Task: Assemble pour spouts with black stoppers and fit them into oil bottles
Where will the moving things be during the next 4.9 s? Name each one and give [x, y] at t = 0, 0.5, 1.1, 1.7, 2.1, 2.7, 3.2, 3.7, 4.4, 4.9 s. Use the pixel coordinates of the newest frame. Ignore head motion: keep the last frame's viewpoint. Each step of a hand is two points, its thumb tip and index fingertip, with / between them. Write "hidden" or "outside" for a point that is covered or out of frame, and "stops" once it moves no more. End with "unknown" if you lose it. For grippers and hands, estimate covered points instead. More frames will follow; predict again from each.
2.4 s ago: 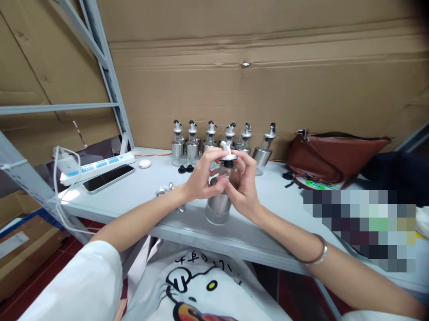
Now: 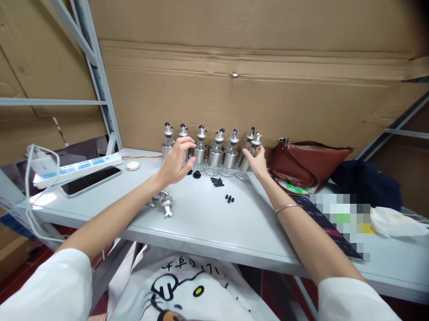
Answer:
silver pour spout: [168, 210] [168, 210] [175, 188] [207, 182] [212, 187] [212, 187] [213, 188] [213, 187] [217, 191] [231, 161]
small black spout cap: hidden hidden hidden hidden hidden hidden [227, 194] [217, 183] hidden hidden
left hand: [193, 158]/[196, 148] [170, 193]/[177, 175] [181, 193]/[179, 189] [208, 171]/[205, 183] [219, 196]/[213, 199] [220, 194]/[215, 197] [219, 194]/[215, 197] [219, 194]/[213, 198] [217, 198]/[215, 195] [198, 170]/[200, 170]
right hand: [244, 149]/[256, 144] [253, 143]/[257, 144] [235, 154]/[236, 148] [210, 183]/[211, 183] [221, 189]/[224, 192] [224, 191]/[224, 195] [228, 191]/[229, 196] [218, 184]/[217, 182] [219, 194]/[214, 187] [235, 162]/[238, 161]

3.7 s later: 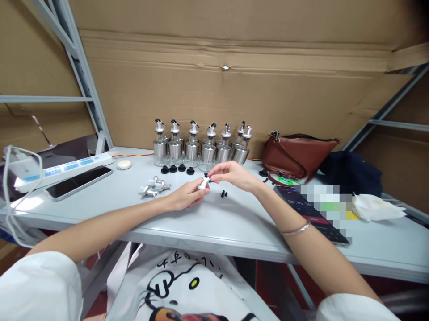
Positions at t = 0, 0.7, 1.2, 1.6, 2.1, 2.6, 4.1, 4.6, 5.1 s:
silver pour spout: [204, 183] [206, 186] [219, 156] [217, 161] [211, 167] [207, 169] [202, 172] [202, 167] [197, 171]
black ribbed stopper: [190, 171] [190, 171] [192, 172] [194, 167] [204, 166] [203, 169] [203, 175] [202, 171] [193, 178]
left hand: [211, 190]/[206, 194] [210, 194]/[208, 190] [191, 167]/[193, 166] [193, 165]/[194, 166] [202, 167]/[197, 164] [203, 171]/[196, 169] [203, 181]/[195, 173] [200, 166]/[197, 168] [200, 174]/[199, 173]
right hand: [210, 180]/[209, 178] [210, 190]/[207, 183] [226, 157]/[229, 156] [219, 165]/[221, 161] [213, 172]/[217, 168] [208, 173]/[213, 171] [205, 181]/[205, 175] [207, 174]/[203, 168] [215, 180]/[219, 183]

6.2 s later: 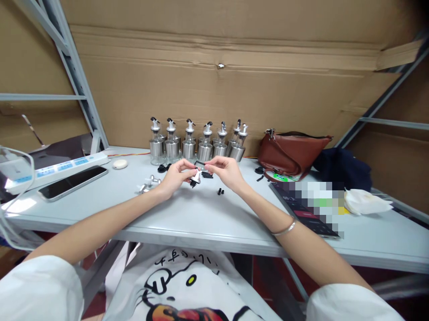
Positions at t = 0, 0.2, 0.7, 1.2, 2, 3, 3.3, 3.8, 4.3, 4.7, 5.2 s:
silver pour spout: [196, 177] [196, 177] [195, 177] [195, 179] [195, 182] [196, 180] [196, 180] [198, 180] [200, 177] [203, 175] [205, 179]
black ribbed stopper: [193, 184] [192, 184] [192, 183] [193, 186] [192, 188] [194, 188] [196, 187] [199, 187] [206, 181] [209, 178] hidden
black spout flip lever: [200, 163] [200, 163] [200, 163] [199, 166] [198, 170] [197, 174] [196, 174] [197, 173] [196, 170] [198, 169] [202, 174]
left hand: [200, 170]/[192, 170] [199, 171]/[192, 170] [199, 171]/[190, 163] [198, 174]/[192, 165] [199, 178]/[192, 167] [197, 175]/[190, 166] [197, 175]/[191, 172] [196, 175]/[191, 173] [197, 173]/[189, 173] [200, 177]/[194, 170] [204, 184]/[197, 178]
right hand: [204, 167]/[205, 167] [203, 167]/[206, 167] [203, 166]/[205, 166] [203, 169]/[205, 170] [202, 174]/[197, 172] [200, 180]/[197, 176] [200, 179]/[197, 178] [201, 177]/[200, 177] [202, 183]/[198, 171] [206, 181]/[197, 168] [198, 188]/[200, 175]

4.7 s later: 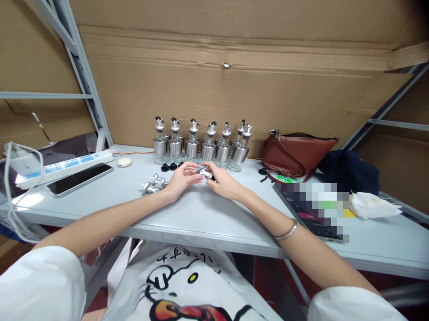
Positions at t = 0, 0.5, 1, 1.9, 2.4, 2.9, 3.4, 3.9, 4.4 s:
silver pour spout: [206, 175] [209, 178] [209, 181] [212, 182] [213, 177] [212, 172] [212, 176] stops
black spout flip lever: [202, 169] [205, 174] [207, 176] [211, 177] [207, 172] [206, 167] [207, 172] [207, 170] [207, 174]
left hand: [204, 176]/[197, 170] [208, 184]/[201, 177] [207, 181]/[200, 180] [210, 182]/[204, 181] [207, 172]/[204, 181] [207, 170]/[204, 178] [209, 175]/[202, 185] [208, 176]/[201, 185] [210, 178]/[203, 188]
right hand: [209, 181]/[200, 168] [201, 187]/[203, 175] [202, 186]/[204, 177] [204, 187]/[207, 180] [202, 183]/[203, 171] [203, 183]/[210, 157] [202, 183]/[207, 159] [201, 181]/[206, 159] [202, 184]/[206, 173]

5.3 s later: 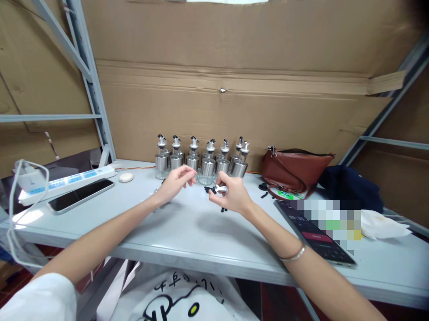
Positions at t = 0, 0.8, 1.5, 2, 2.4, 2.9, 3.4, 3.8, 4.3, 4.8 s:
silver pour spout: [220, 189] [232, 175] [227, 162] [222, 165] [215, 168] [212, 174] [211, 180] [170, 127] [149, 139] [160, 142]
black ribbed stopper: hidden hidden [224, 171] [219, 174] [213, 177] [209, 184] [209, 193] [172, 139] [151, 145] [161, 148]
black spout flip lever: [214, 188] [226, 169] [228, 153] [227, 155] [221, 156] [216, 167] [215, 173] [169, 117] [148, 133] [160, 136]
glass oil bottle with steel sleeve: hidden hidden [188, 188] [206, 211] [205, 214] [203, 216] [202, 217] [178, 168] [156, 163] [160, 165]
right hand: [211, 192]/[221, 188] [226, 177]/[230, 167] [220, 177]/[219, 163] [217, 191]/[218, 160] [215, 196]/[214, 162] [216, 198]/[206, 176] [219, 200]/[204, 181] [234, 179]/[247, 146] [226, 173]/[228, 154] [222, 173]/[222, 157]

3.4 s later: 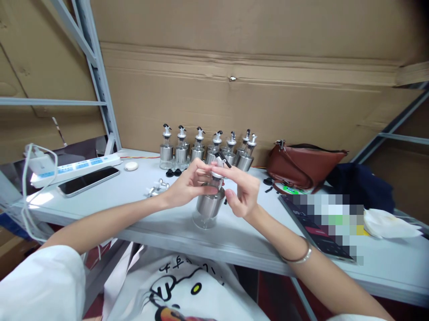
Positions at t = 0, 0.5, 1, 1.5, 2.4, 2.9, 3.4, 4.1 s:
silver pour spout: [219, 168] [178, 113] [155, 127] [165, 131] stops
black ribbed stopper: [217, 180] [180, 125] [157, 134] [166, 138] stops
black spout flip lever: [225, 160] [177, 101] [154, 121] [166, 125] stops
glass oil bottle with steel sleeve: [208, 204] [185, 156] [161, 152] [165, 154] stops
silver pour spout: [163, 186] [163, 186] [163, 186] [163, 186] [163, 186] [169, 188] [168, 189] [213, 175]
left hand: [217, 191]/[206, 174] [187, 138]/[174, 120] [162, 141]/[153, 129] [172, 144]/[168, 136] [173, 194]/[178, 181] [165, 195]/[170, 188] [167, 194]/[168, 190] [203, 176]/[208, 181]
right hand: [224, 189]/[211, 171] [242, 169]/[258, 136] [233, 164]/[236, 144] [228, 163]/[230, 147] [218, 170]/[214, 157] [219, 172]/[214, 159] [217, 172]/[213, 159] [218, 170]/[215, 174]

